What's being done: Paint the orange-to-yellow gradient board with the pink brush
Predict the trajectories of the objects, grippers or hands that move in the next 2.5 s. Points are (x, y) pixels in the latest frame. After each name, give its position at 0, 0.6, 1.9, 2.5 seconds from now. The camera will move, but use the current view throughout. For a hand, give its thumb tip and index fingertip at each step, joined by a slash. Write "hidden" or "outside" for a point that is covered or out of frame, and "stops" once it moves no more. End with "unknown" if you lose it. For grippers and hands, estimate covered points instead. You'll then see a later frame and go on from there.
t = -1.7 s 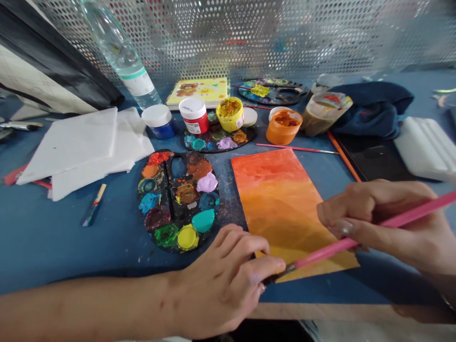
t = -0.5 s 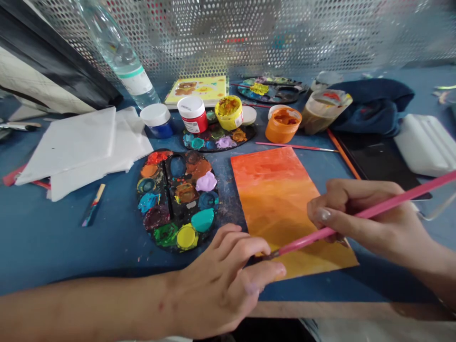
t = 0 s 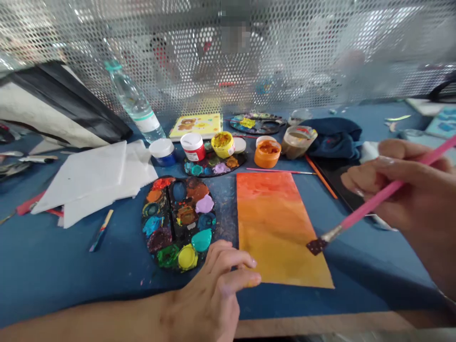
pink paintbrush: (385, 194) (418, 169) (347, 220) (358, 211)
left hand: (228, 287)/(256, 284) (215, 294)/(241, 324) (257, 280)/(275, 270) (264, 282)/(275, 268)
right hand: (362, 158)/(403, 182) (411, 114)/(427, 148) (317, 206)/(351, 206) (322, 195)/(360, 201)

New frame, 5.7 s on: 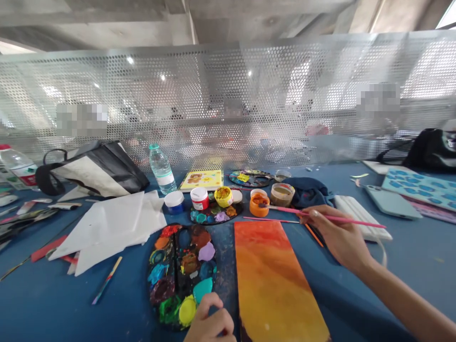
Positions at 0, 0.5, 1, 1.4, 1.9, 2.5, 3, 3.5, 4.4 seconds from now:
pink paintbrush: (322, 216) (292, 227) (284, 235) (283, 236) (283, 237) (283, 236) stops
right hand: (309, 212)/(305, 215) (281, 226)/(279, 227) (276, 234)/(273, 236) stops

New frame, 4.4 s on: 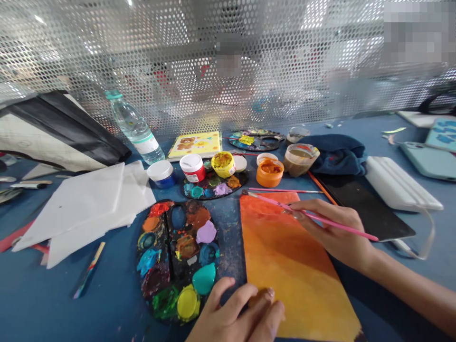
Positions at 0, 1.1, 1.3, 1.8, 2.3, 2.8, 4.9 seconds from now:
pink paintbrush: (310, 215) (305, 215) (308, 214) (307, 220) (307, 221) (313, 215) (396, 191)
right hand: (296, 213)/(290, 214) (295, 213)/(288, 213) (296, 212)/(290, 212) (296, 215)/(287, 217) (296, 217)/(286, 219) (300, 212)/(293, 214) (359, 181)/(380, 195)

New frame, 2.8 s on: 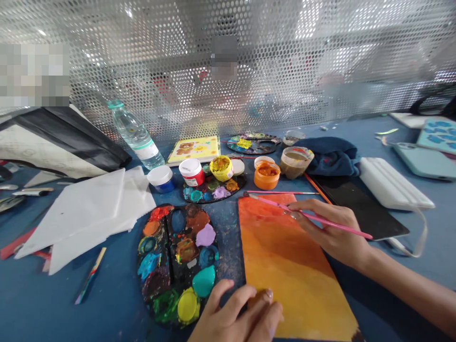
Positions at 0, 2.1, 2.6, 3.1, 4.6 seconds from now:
pink paintbrush: (308, 216) (386, 191) (398, 189) (394, 191) (235, 260)
right hand: (296, 213)/(289, 215) (351, 183)/(371, 195) (352, 182)/(374, 195) (353, 184)/(375, 196) (205, 275)/(208, 282)

